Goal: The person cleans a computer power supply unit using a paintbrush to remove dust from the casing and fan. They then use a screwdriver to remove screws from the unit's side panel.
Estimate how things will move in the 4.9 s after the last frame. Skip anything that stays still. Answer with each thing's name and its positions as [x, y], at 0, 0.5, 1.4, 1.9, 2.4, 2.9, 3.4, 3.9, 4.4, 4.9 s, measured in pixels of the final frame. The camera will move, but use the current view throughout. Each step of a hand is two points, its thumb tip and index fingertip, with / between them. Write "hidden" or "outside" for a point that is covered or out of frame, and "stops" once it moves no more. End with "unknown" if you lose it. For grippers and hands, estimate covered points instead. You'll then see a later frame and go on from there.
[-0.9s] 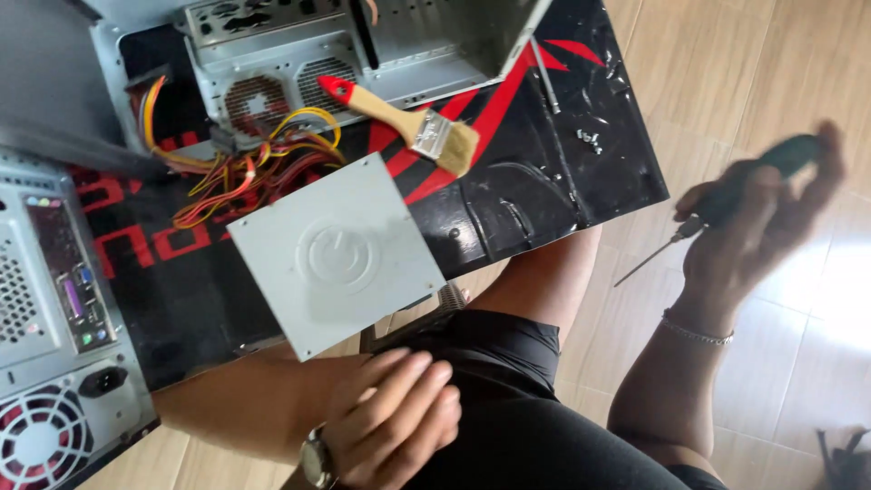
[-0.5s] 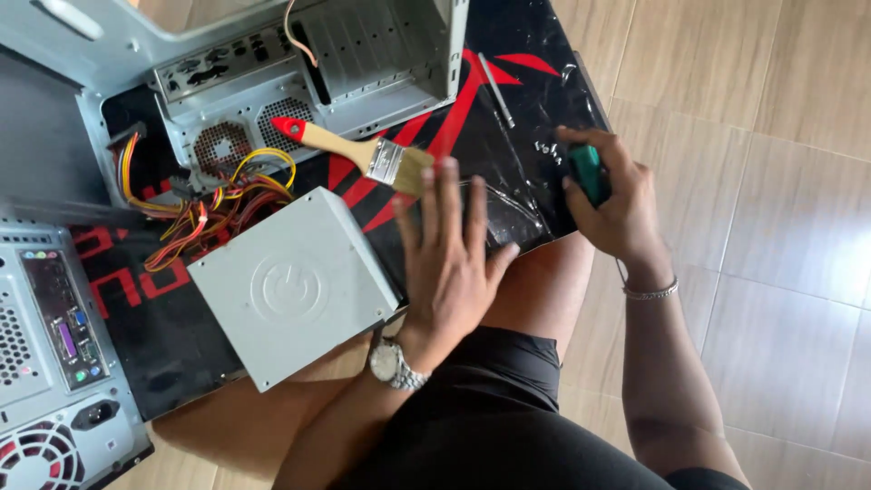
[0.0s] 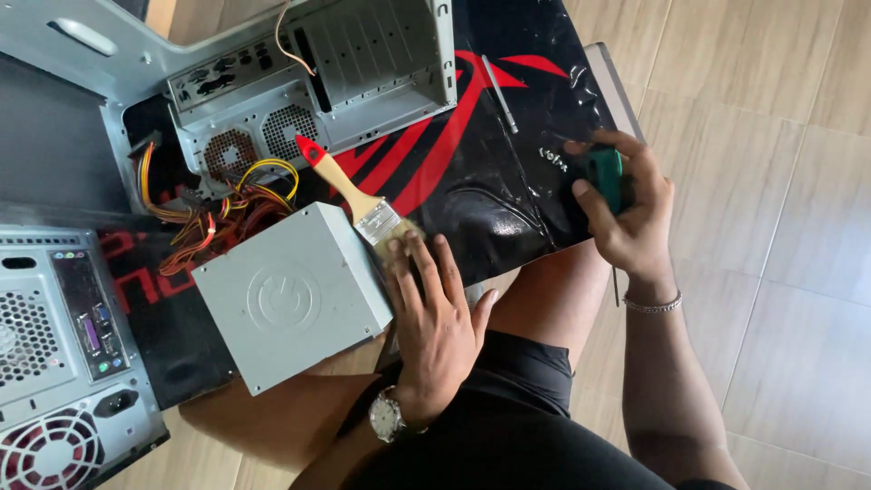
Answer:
green-handled screwdriver: [608, 197] [662, 209] [607, 210] [620, 319] [625, 344] [592, 366] [550, 380] [563, 329] [199, 291] [78, 244]
small silver screw: hidden hidden hidden hidden [392, 406] [403, 392] [411, 381] [418, 372] [171, 349] [90, 313]
left hand: [498, 287]/[441, 235] [485, 354]/[477, 323] [469, 380]/[467, 354] [401, 401]/[419, 358] [408, 417]/[390, 398] [414, 395]/[384, 392] [402, 389]/[376, 388] [361, 435]/[308, 411] [174, 444]/[175, 341] [158, 432]/[159, 345]
right hand: [579, 181]/[596, 138] [693, 188]/[771, 176] [655, 184]/[725, 191] [692, 327]/[806, 290] [703, 357]/[820, 323] [653, 397]/[760, 356] [581, 422]/[612, 345] [616, 336]/[575, 287] [243, 273]/[115, 255] [105, 224]/outside

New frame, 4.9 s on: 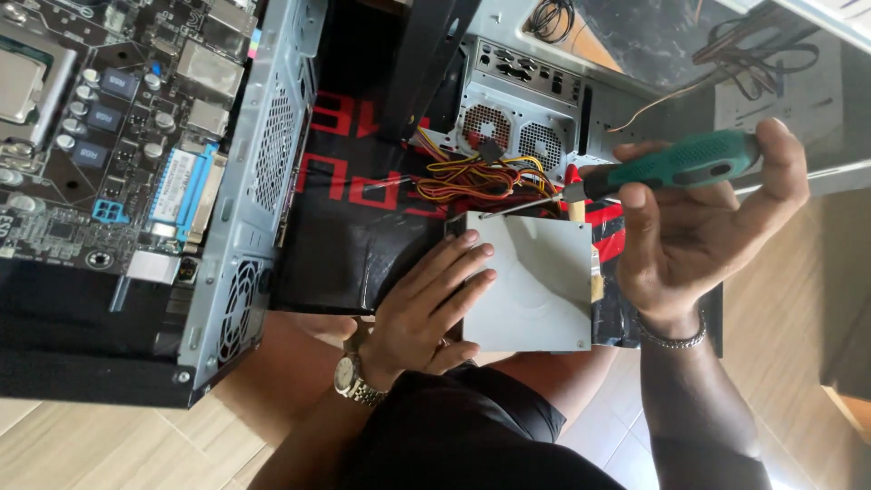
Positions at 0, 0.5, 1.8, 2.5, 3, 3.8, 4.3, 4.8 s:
green-handled screwdriver: [612, 181] [584, 177] [560, 194] [570, 211] [563, 203] [562, 191] [565, 190] [586, 214]
left hand: [475, 355]/[493, 275] [478, 353]/[492, 270] [476, 361]/[491, 287] [478, 366]/[492, 293] [481, 380]/[495, 297] [515, 360]/[496, 292] stops
right hand: [636, 181]/[766, 134] [614, 204]/[714, 128] [586, 210]/[620, 120] [561, 215]/[600, 124] [562, 195]/[598, 111] [522, 195]/[606, 110] [547, 184]/[611, 112] [605, 214]/[606, 150]

